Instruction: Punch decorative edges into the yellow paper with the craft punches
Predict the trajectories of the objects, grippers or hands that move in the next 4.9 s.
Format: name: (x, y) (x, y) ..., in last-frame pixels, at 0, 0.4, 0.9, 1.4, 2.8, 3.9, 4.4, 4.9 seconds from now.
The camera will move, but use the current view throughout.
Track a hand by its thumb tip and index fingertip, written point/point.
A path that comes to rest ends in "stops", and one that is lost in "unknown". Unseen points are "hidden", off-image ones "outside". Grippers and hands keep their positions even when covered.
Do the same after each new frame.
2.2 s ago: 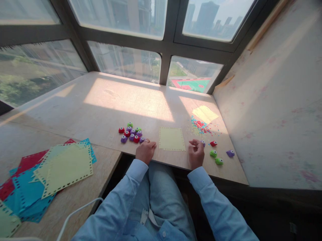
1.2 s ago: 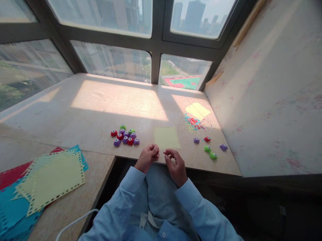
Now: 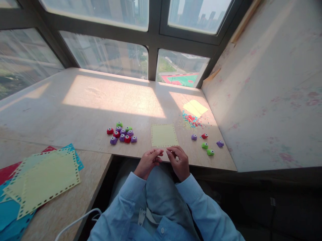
green craft punch: (210, 153) (210, 153) (210, 153) (210, 153) (211, 152) (181, 142) stops
left hand: (162, 150)/(162, 151) (155, 146)/(154, 147) (153, 145)/(152, 145) (168, 147)/(169, 141) (170, 146)/(169, 144) stops
right hand: (169, 150)/(166, 150) (195, 131)/(193, 132) (206, 132)/(204, 133) (212, 141)/(211, 140) (210, 154)/(209, 148) (179, 145)/(178, 140) stops

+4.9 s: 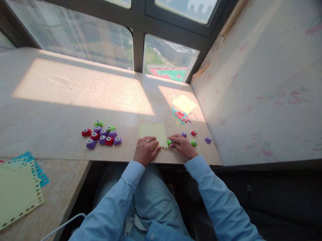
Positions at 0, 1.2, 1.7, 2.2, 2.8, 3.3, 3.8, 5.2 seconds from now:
right hand: (169, 145)/(166, 139) (168, 146)/(166, 142) (168, 147)/(167, 142) (168, 146)/(167, 142) (168, 146)/(167, 142) (167, 146)/(167, 142) (168, 138)/(171, 140) (166, 141)/(167, 142)

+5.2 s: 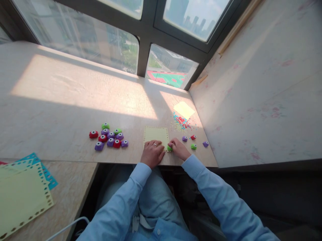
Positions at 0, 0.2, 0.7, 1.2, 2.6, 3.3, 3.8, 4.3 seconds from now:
green craft punch: (170, 149) (172, 147) (177, 141) (180, 138) (182, 136) (182, 142) (173, 153) (153, 152)
left hand: (164, 151)/(164, 150) (164, 152)/(164, 150) (164, 152)/(164, 151) (163, 151)/(163, 150) (163, 150)/(163, 150) (162, 150)/(163, 150) (171, 161)/(172, 152) (153, 155)/(154, 148)
right hand: (169, 144)/(170, 146) (173, 142)/(172, 144) (176, 143)/(175, 140) (179, 138)/(179, 138) (182, 136)/(180, 135) (181, 142)/(180, 140) (171, 153)/(172, 153) (164, 157)/(160, 154)

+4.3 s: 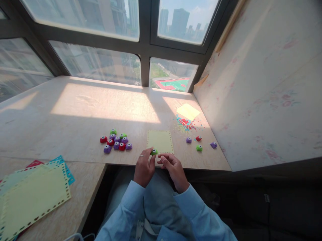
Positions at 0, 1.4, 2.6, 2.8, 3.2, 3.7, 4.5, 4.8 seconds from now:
green craft punch: (154, 153) (145, 149) (147, 150) (147, 149) (147, 151) stops
left hand: (153, 156)/(155, 149) (145, 151)/(146, 145) (145, 151)/(147, 146) (147, 151)/(147, 146) (144, 152)/(146, 146) (148, 152)/(148, 147) (148, 152)/(148, 149) (148, 153)/(148, 150)
right hand: (162, 157)/(160, 155) (172, 146)/(172, 147) (173, 146)/(172, 146) (173, 145)/(172, 146) (173, 145)/(172, 145) (172, 146)/(171, 147) (167, 149)/(165, 146) (167, 150)/(165, 146)

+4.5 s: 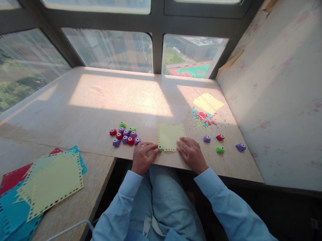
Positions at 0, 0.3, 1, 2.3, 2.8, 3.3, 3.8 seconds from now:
left hand: (157, 149)/(158, 146) (157, 150)/(158, 146) (157, 148)/(157, 145) (159, 140)/(156, 142) stops
right hand: (179, 148)/(176, 143) (179, 148)/(177, 144) (180, 149)/(176, 144) (185, 144)/(182, 140) (186, 144)/(183, 141) unknown

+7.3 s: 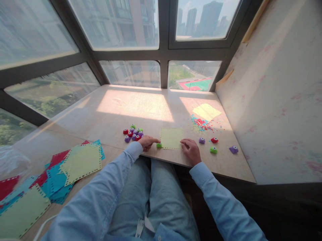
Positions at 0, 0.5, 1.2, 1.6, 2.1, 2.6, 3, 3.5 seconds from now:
green craft punch: (159, 145) (159, 146) (158, 145) (157, 145) (149, 142) (142, 137) (138, 141) (140, 139)

